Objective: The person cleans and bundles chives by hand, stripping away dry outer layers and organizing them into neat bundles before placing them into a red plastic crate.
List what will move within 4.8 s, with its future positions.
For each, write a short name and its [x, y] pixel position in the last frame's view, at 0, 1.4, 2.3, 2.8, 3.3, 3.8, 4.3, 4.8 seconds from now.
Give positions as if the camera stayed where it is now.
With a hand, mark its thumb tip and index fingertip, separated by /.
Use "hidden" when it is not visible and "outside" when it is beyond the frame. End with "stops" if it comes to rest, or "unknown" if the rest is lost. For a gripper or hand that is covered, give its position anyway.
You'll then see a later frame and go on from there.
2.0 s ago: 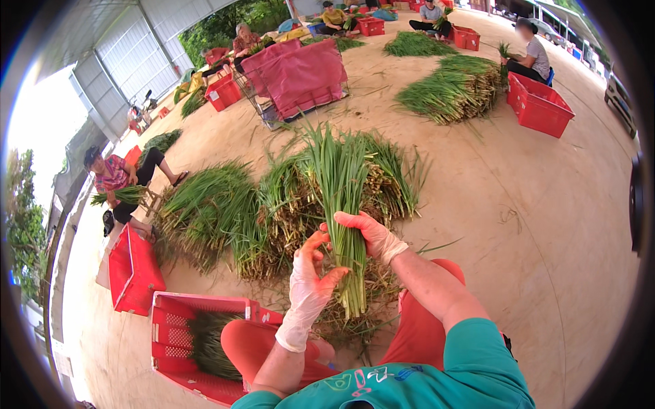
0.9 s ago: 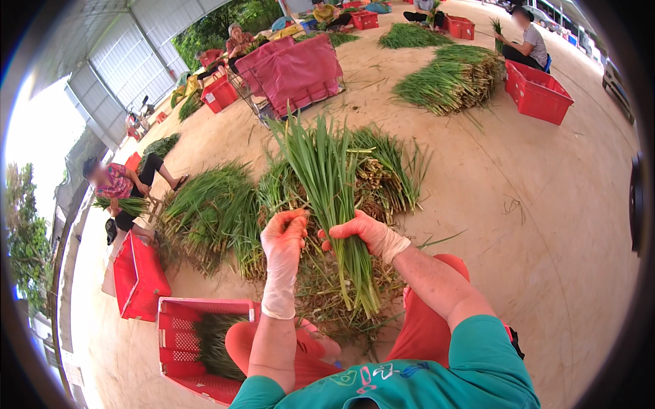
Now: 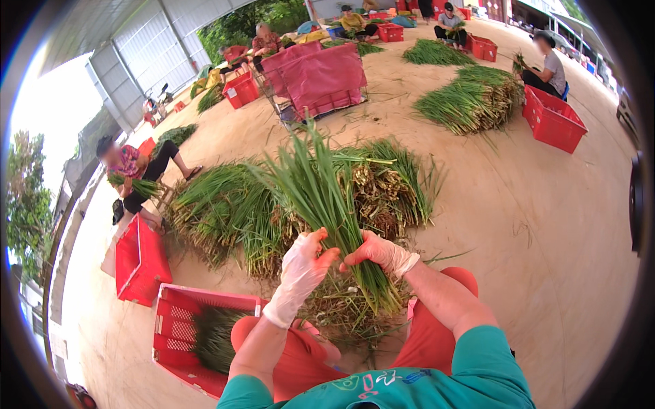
bundle of green chives: [336, 220] [326, 226] [340, 221] [355, 218] [344, 220] [344, 224] [362, 218] [366, 209]
left hand: [329, 249]/[324, 236] [308, 227]/[308, 230] [293, 231]/[298, 236] [289, 233]/[294, 234] [338, 245]/[339, 243] [340, 244]/[340, 247] [328, 240]/[335, 248] [347, 261]/[349, 263]
right hand: [348, 262]/[336, 245] [353, 269]/[335, 254] [356, 256]/[340, 241] [360, 242]/[345, 225] [353, 249]/[340, 236] [350, 251]/[340, 241] [362, 232]/[346, 214] [365, 227]/[353, 207]

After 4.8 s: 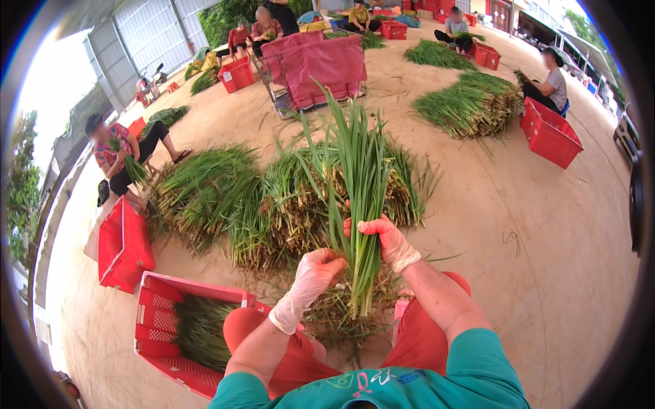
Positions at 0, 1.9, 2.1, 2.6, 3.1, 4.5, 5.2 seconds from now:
bundle of green chives: [364, 207] [357, 212] [343, 209] [326, 218] [333, 210] [328, 224] [343, 220]
left hand: [341, 259]/[343, 260] [375, 288]/[364, 269] [323, 239]/[318, 229] [295, 228]/[292, 228] [243, 222]/[235, 202] [236, 221]/[240, 218] [235, 224]/[229, 209]
right hand: [363, 225]/[351, 204] [346, 234]/[343, 227] [341, 247]/[339, 234] [347, 260]/[343, 247] [375, 253]/[370, 242] [380, 264]/[372, 254] [397, 259]/[391, 248]

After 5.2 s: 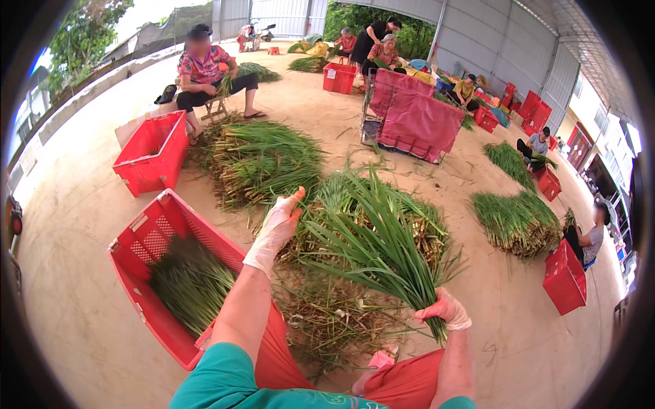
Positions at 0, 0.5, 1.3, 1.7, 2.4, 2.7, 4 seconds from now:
left hand: [299, 209]/[302, 193] [300, 209]/[305, 215] [315, 222]/[318, 215] [281, 198]/[290, 206] [309, 213]/[315, 218] [319, 233]/[320, 230] [338, 236]/[348, 221]

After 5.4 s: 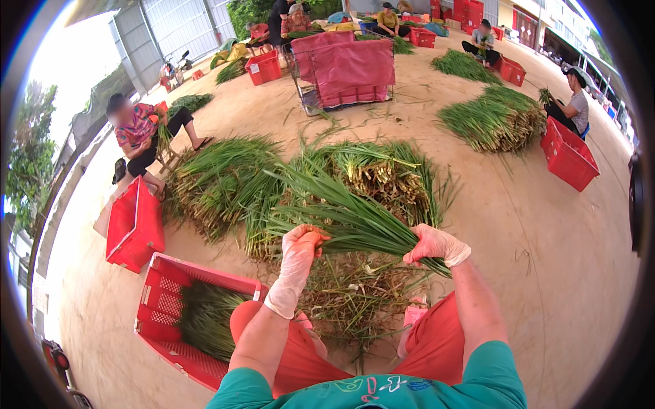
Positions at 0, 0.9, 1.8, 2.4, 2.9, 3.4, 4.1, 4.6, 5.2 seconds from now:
bundle of green chives: [366, 227] [361, 223] [358, 238] [369, 229] [372, 233] [371, 231] [371, 233] [378, 238] [367, 242]
left hand: [316, 232]/[321, 234] [271, 218]/[278, 222] [256, 215]/[256, 211] [280, 232]/[281, 235] [297, 233]/[306, 215] [296, 227]/[296, 219] [297, 231]/[304, 227] [339, 245]/[341, 237] [276, 216]/[275, 201]
right hand: [406, 259]/[398, 250] [404, 255]/[400, 246] [413, 260]/[405, 251] [420, 255]/[414, 246] [417, 256]/[411, 246] [417, 256]/[409, 246] [414, 257]/[405, 247] [409, 259]/[399, 247] [415, 261]/[405, 247]

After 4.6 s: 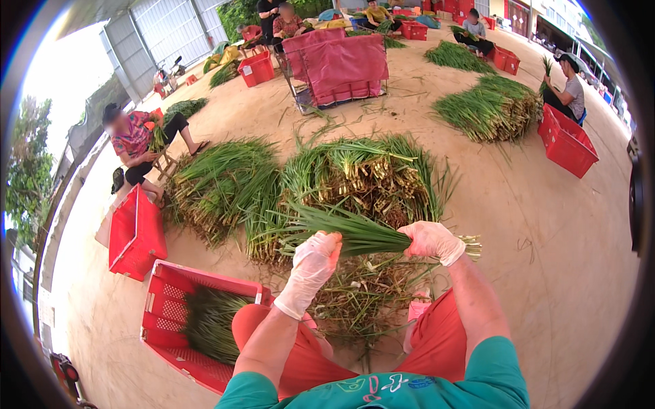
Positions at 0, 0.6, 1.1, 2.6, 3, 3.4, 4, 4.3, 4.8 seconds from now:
bundle of green chives: [377, 235] [366, 239] [374, 234] [380, 243] [381, 237] [382, 235] [371, 233] [379, 230] [370, 222]
left hand: [337, 243]/[339, 235] [274, 218]/[272, 203] [253, 212]/[264, 215] [213, 225]/[220, 218] [333, 240]/[328, 231] [344, 248]/[345, 249] [307, 234]/[309, 223] [313, 234]/[317, 232] [252, 229]/[254, 221]
right hand: [410, 254]/[399, 242] [416, 256]/[405, 242] [420, 255]/[411, 240] [413, 258]/[403, 248] [412, 257]/[402, 245] [412, 249]/[399, 237] [408, 231]/[394, 222] [412, 232]/[398, 219] [418, 224]/[400, 210]

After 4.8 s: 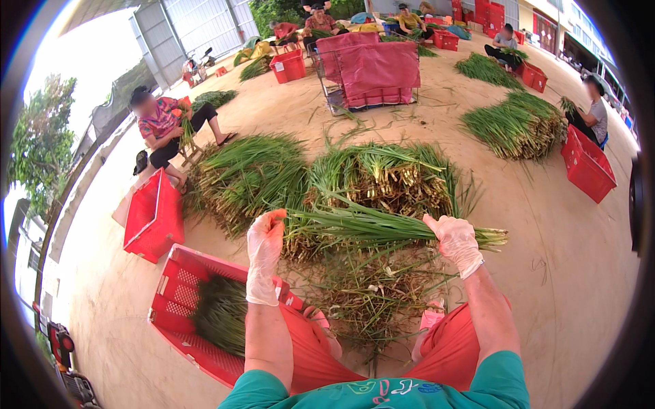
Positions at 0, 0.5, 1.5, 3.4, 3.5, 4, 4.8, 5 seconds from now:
left hand: [281, 222]/[284, 214] [280, 215]/[290, 218] [317, 227]/[319, 222] [358, 238]/[359, 242] [355, 234]/[356, 241] [343, 228]/[340, 226] [293, 212]/[295, 204] [317, 223]/[323, 209]
right hand: [444, 234]/[428, 218] [444, 233]/[428, 220] [440, 227]/[426, 214] [432, 244]/[421, 223] [431, 247]/[421, 225] [426, 251]/[419, 228] [436, 251]/[424, 234] [437, 251]/[426, 233]

